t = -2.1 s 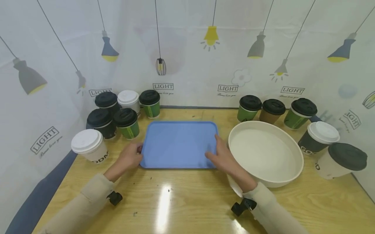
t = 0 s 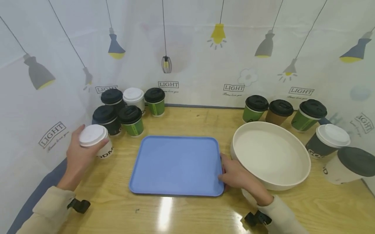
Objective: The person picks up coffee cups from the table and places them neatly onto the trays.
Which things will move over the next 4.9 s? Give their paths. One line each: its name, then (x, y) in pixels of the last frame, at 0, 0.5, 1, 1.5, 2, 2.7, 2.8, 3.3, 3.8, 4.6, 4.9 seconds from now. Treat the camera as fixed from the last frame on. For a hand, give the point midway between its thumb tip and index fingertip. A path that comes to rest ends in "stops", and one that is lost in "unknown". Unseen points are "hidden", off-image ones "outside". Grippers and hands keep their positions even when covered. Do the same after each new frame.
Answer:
white cup with white lid: (97, 142) (100, 142) (124, 134) (147, 134) stops
green cup with black lid: (132, 121) (132, 121) (132, 121) (132, 121) (132, 121) (132, 121) (132, 121) (131, 120) (134, 117) (119, 129) (113, 145)
left hand: (99, 131) (102, 130) (126, 125) (150, 124) (152, 127) (125, 123) (123, 121) (131, 116) (136, 111) (122, 120) (118, 133)

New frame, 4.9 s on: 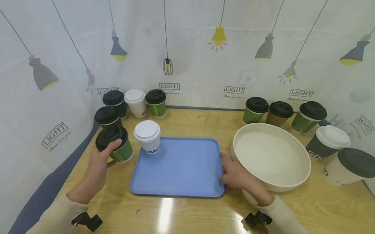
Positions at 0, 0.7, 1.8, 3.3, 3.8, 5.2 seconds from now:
green cup with black lid: (115, 145) (169, 153) (175, 139) stops
dark cup with black lid: (109, 120) (109, 120) (109, 120) (109, 120) (109, 121) (113, 151)
left hand: (120, 134) (170, 144) (177, 137) (99, 120) (111, 113) (120, 142)

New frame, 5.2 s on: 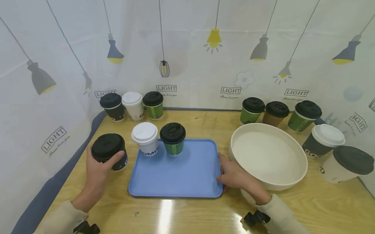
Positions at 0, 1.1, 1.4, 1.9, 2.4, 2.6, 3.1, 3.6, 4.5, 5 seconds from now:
dark cup with black lid: (111, 153) (198, 153) (201, 145) (202, 138) stops
left hand: (117, 144) (201, 147) (203, 139) (206, 138) (190, 160) (178, 166) (125, 149) (110, 117) (117, 105) (116, 108)

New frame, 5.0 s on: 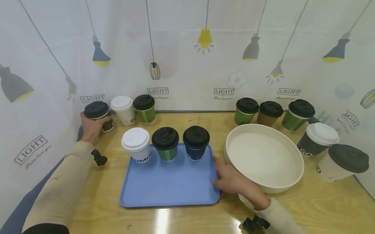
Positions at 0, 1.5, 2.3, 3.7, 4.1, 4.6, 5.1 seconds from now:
dark cup with black lid: (99, 117) (116, 166) (136, 171) stops
left hand: (105, 112) (125, 159) (142, 165) (109, 149) (117, 123) (123, 111) (131, 107)

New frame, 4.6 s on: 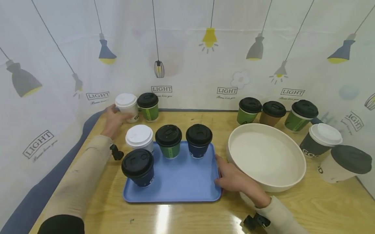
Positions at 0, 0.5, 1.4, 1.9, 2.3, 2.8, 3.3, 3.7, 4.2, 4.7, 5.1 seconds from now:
white cup with white lid: (128, 108) (128, 108) (118, 117) (109, 132) (103, 155) (111, 195) (164, 196) (178, 171) (175, 162) (172, 166) (173, 166)
left hand: (127, 109) (135, 104) (123, 112) (115, 127) (110, 148) (122, 187) (171, 188) (182, 165) (177, 160) (176, 161) (174, 173)

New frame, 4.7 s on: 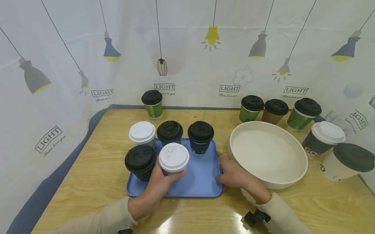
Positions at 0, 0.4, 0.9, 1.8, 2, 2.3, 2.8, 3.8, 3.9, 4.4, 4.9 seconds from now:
green cup with black lid: (153, 104) (153, 104) (153, 104) (153, 104) (153, 104) (153, 104) (151, 105) (101, 155) (102, 163) (152, 190) (203, 177)
left hand: (177, 158) (176, 169) (154, 183) (134, 120) (141, 111) (148, 102) (153, 100) (107, 145) (108, 153) (155, 181) (204, 172)

